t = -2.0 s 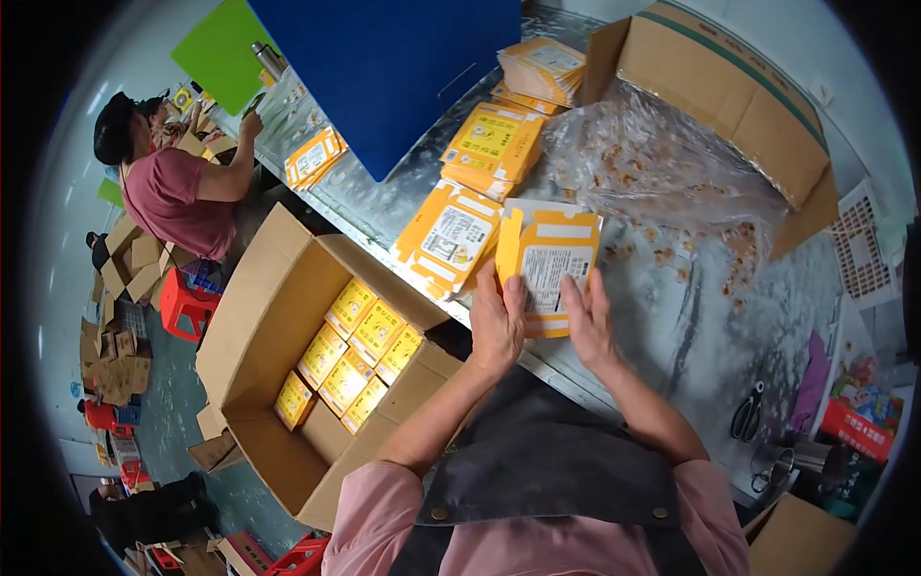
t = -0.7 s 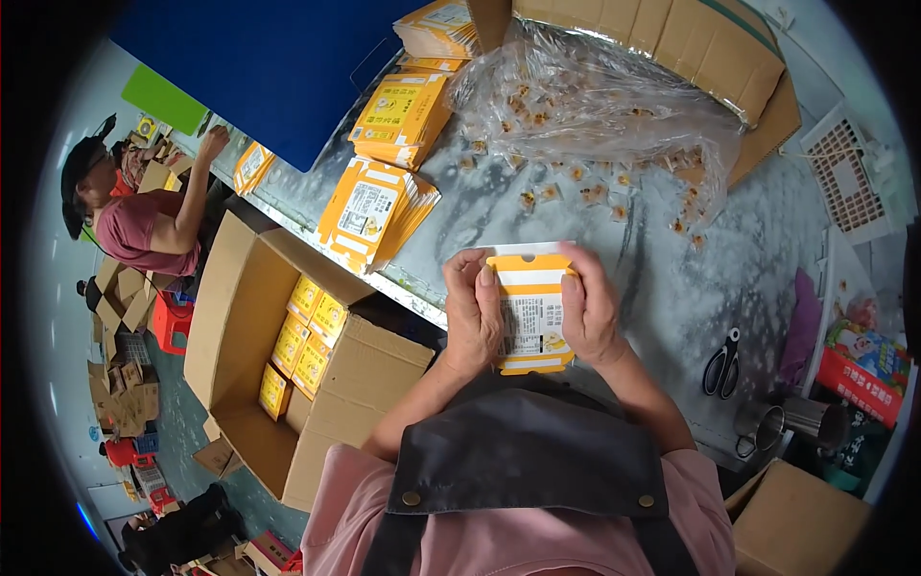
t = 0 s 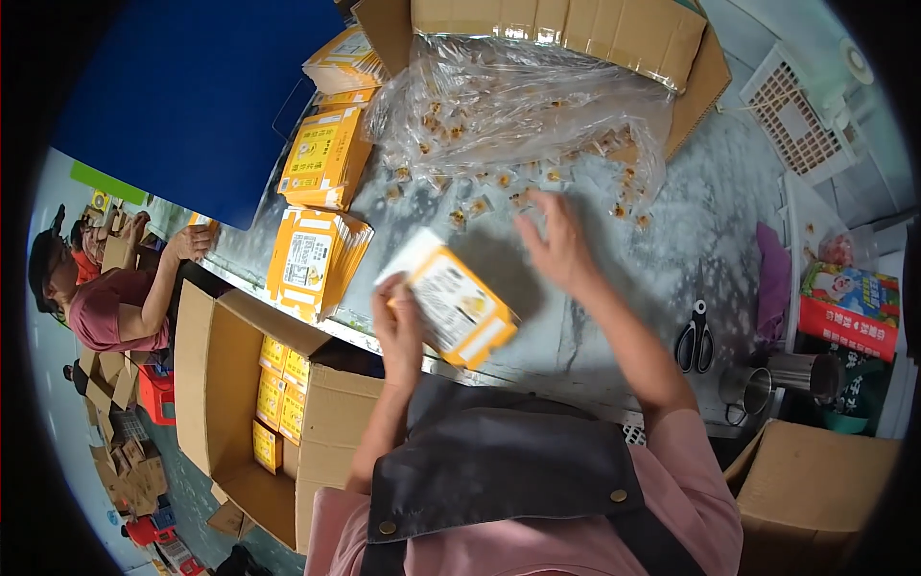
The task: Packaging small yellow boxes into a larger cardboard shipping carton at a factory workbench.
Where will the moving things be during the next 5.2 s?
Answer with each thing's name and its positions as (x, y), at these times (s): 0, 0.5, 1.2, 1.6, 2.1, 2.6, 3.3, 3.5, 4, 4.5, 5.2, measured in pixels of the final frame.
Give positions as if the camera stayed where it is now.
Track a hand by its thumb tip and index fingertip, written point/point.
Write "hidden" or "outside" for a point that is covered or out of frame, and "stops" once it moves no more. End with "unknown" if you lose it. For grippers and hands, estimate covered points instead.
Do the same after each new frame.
yellow product box: (452, 302) (417, 305) (425, 332) (427, 333) (427, 330) (427, 331) (431, 332) (433, 336) (455, 310) stops
handful of wrapped candies: hidden hidden (525, 284) (533, 291) (526, 300) (532, 295) (523, 302) (519, 293) (503, 300) (511, 299) hidden
left hand: (403, 295)/(399, 280) (403, 348)/(371, 309) (449, 373)/(418, 299) (450, 370)/(415, 300) (450, 369)/(413, 298) (453, 368)/(415, 297) (457, 367)/(420, 297) (454, 374)/(422, 299) (468, 355)/(460, 272) (469, 351)/(463, 271) (466, 347)/(456, 269)
right hand: (514, 227)/(524, 207) (524, 260)/(526, 235) (563, 243)/(549, 224) (570, 245)/(563, 221) (528, 253)/(525, 229) (481, 205)/(487, 177) (502, 284)/(491, 243) (544, 338)/(529, 258) (515, 342)/(496, 264) (528, 323)/(519, 271) (498, 292)/(499, 290)

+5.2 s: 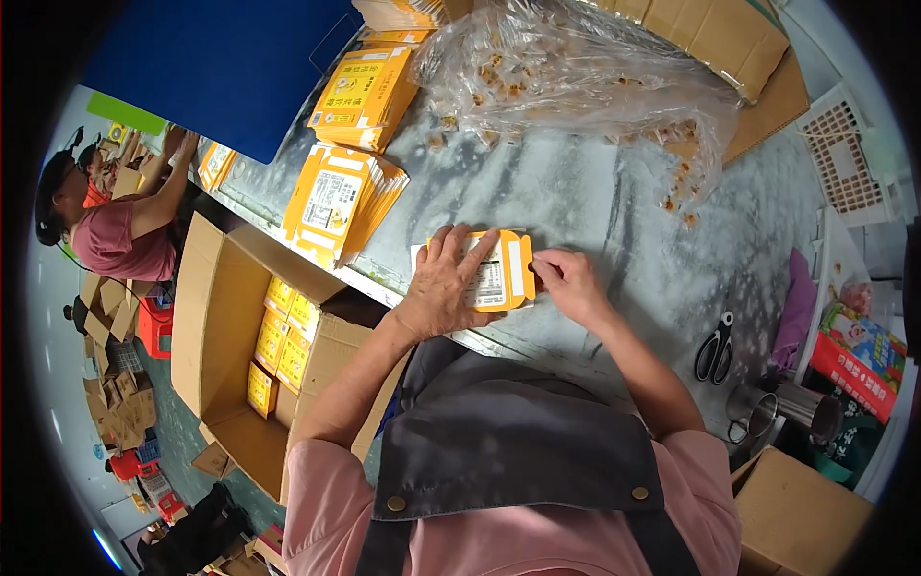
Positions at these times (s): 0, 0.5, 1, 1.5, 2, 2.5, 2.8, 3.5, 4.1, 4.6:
yellow product box: (486, 272) (497, 230) (535, 259) (516, 278) (512, 284) (516, 293) (513, 290) (482, 295) (417, 248) (311, 273)
left hand: (492, 316)/(497, 232) (521, 280)/(471, 206) (508, 257)/(477, 208) (469, 249)/(465, 231) (466, 259)/(473, 253) (500, 269)/(483, 277) (504, 272)/(482, 260) (493, 315)/(412, 264) (354, 300)/(342, 247) (283, 341)/(246, 308)
right hand: (534, 263)/(535, 262) (536, 264)/(555, 233) (577, 248)/(581, 202) (573, 253)/(566, 218) (566, 260)/(550, 221) (548, 254)/(544, 250) (540, 256)/(545, 249) (529, 302)/(548, 226) (418, 229)/(396, 241) (320, 261)/(312, 292)

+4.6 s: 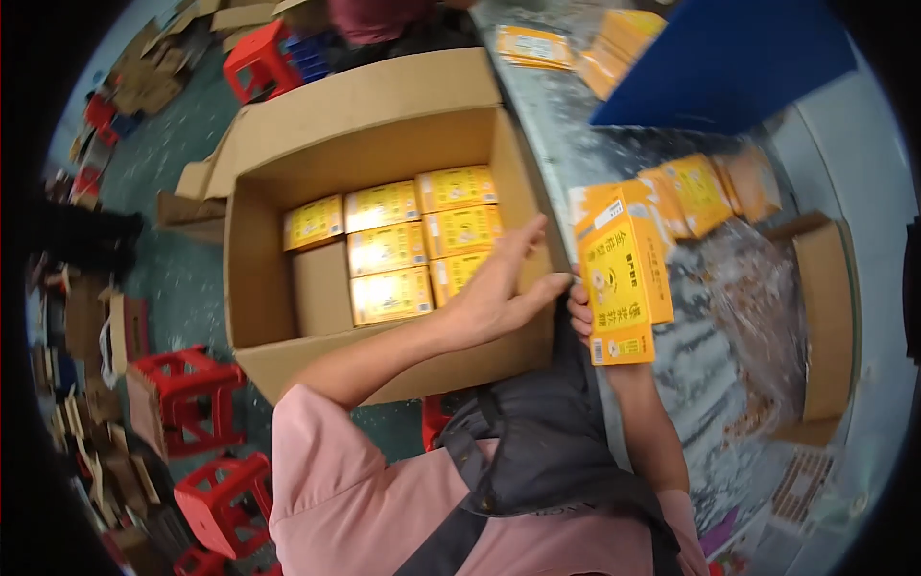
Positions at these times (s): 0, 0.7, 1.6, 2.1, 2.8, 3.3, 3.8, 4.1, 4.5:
yellow product box: (622, 276) (417, 237) (329, 258) stops
yellow product box: (631, 228) (631, 228) (631, 228) (634, 232) (679, 373) (683, 416) (678, 430) (671, 430) (638, 344)
left hand: (557, 289)/(550, 219) (403, 278)/(400, 197) (485, 212)/(488, 181) (626, 202)/(611, 183) (678, 357)/(671, 326) (681, 399)/(692, 365) (682, 383)/(681, 377) (684, 392)/(665, 395) (641, 305)/(629, 298)
right hand: (628, 275)/(582, 272) (493, 269)/(482, 283) (660, 298)/(650, 298) (647, 260)/(632, 259) (684, 374)/(688, 364) (701, 422)/(705, 405) (704, 424)/(709, 416) (692, 414)/(689, 415) (729, 411)/(743, 411)

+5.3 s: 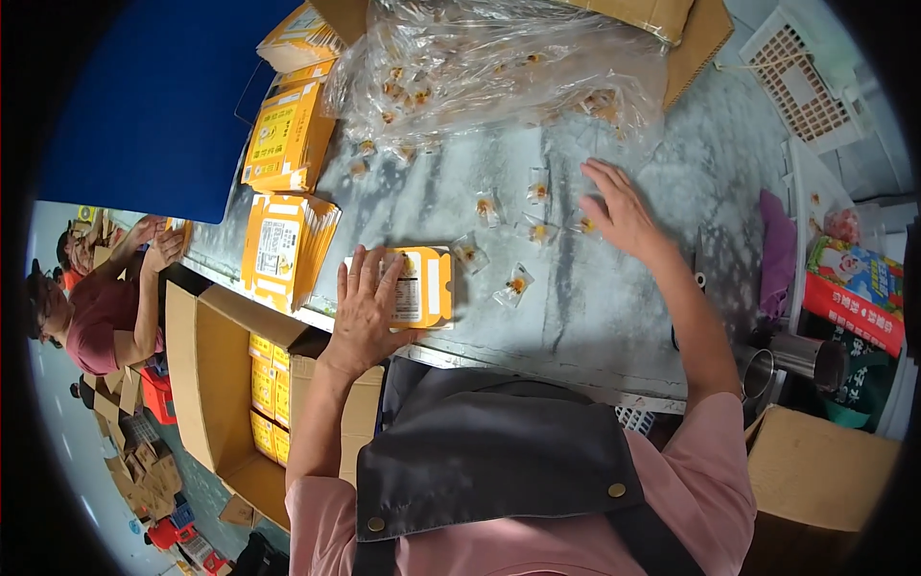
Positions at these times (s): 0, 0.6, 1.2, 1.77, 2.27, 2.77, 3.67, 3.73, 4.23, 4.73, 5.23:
yellow product box: (406, 288) (406, 297) (407, 295) (407, 294) (408, 294) (417, 289) (445, 291) (445, 292) (446, 289) (444, 286) (442, 239)
handful of wrapped candies: (524, 233) (510, 241) (526, 258) (560, 270) (528, 267) (525, 271) (509, 264) (508, 264) (500, 260) hidden hidden
left hand: (417, 337)/(398, 259) (415, 341)/(386, 268) (422, 339)/(389, 271) (423, 340)/(387, 270) (427, 336)/(387, 268) (423, 333)/(404, 258) (457, 333)/(440, 258) (456, 334)/(439, 258) (461, 330)/(440, 255) (458, 328)/(434, 255) (473, 279)/(411, 226)
right hand: (591, 194)/(588, 168) (545, 268)/(543, 244) (506, 283)/(496, 242) (537, 137)/(541, 120) (477, 249)/(466, 228) (558, 323)/(555, 240) (507, 300)/(495, 270) (504, 297)/(492, 265) (508, 282)/(499, 248) (491, 252)/(484, 249) (478, 259)/(496, 221)

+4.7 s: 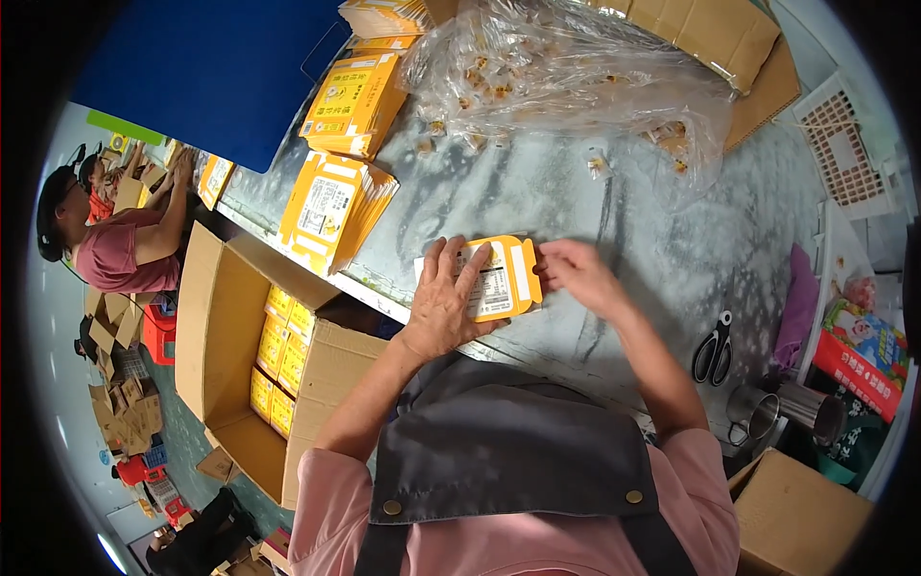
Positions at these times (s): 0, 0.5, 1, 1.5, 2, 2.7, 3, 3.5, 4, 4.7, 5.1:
yellow product box: (489, 279) (494, 234) (519, 267) (493, 288) (457, 312) (350, 336) (307, 337) (337, 272) (285, 374) (284, 436) (316, 434)
left hand: (495, 323)/(487, 247) (520, 277)/(471, 215) (497, 258)/(474, 213) (454, 260)/(458, 250) (454, 285)/(452, 277) (387, 336)/(331, 314) (343, 319)/(285, 303) (291, 327)/(252, 287) (331, 381)/(279, 332) (313, 444)/(277, 412) (341, 441)/(312, 411)
right hand: (540, 255)/(532, 251) (530, 259)/(551, 226) (573, 244)/(562, 214) (554, 253)/(540, 225) (506, 261)/(496, 261) (398, 325)/(398, 295) (373, 328)/(379, 255) (378, 235)/(367, 265) (330, 295)/(333, 292) (311, 319)/(318, 321) (315, 319)/(323, 318)

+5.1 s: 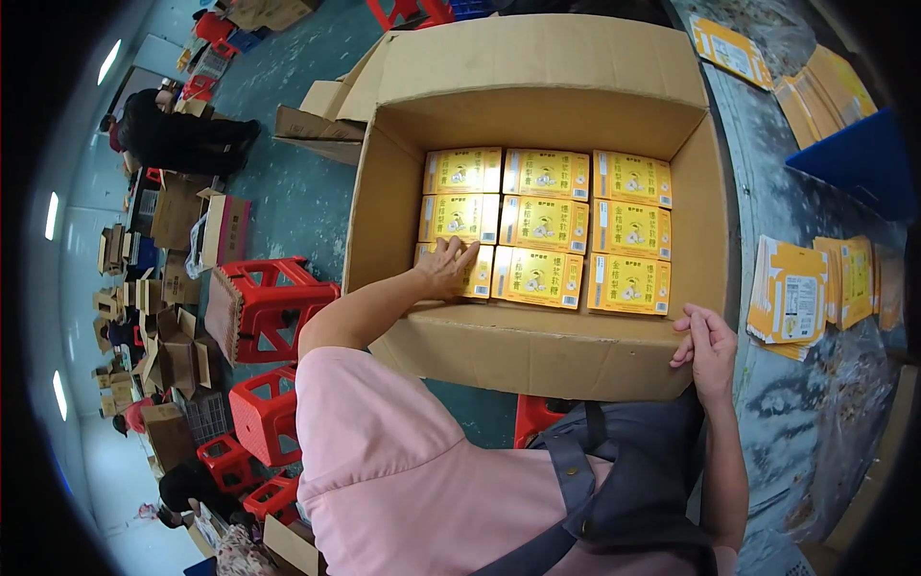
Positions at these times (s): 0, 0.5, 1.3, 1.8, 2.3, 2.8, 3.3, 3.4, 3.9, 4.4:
yellow product box: (455, 271) (488, 292) (488, 292) (488, 292) hidden hidden hidden hidden hidden hidden
yellow product box: (792, 298) (792, 298) (802, 297) (781, 440) (756, 478) (754, 491) (740, 498) (741, 497) (747, 499) (755, 429)
left hand: (455, 296)/(474, 245) (584, 232)/(594, 194) (799, 263)/(795, 230) (731, 463)/(809, 403) (761, 473)/(778, 432) (758, 481)/(778, 452) (760, 468)/(761, 458) (762, 466)/(758, 461) (768, 475)/(758, 470) (765, 402)/(770, 378)
right hand: (696, 311)/(684, 306) (737, 352)/(730, 344) (789, 327)/(775, 324) (758, 458)/(753, 438) (757, 487)/(762, 475) (764, 500)/(776, 480) (764, 505)/(757, 492) (765, 502)/(768, 490) (769, 495)/(760, 497) (818, 459)/(828, 460)

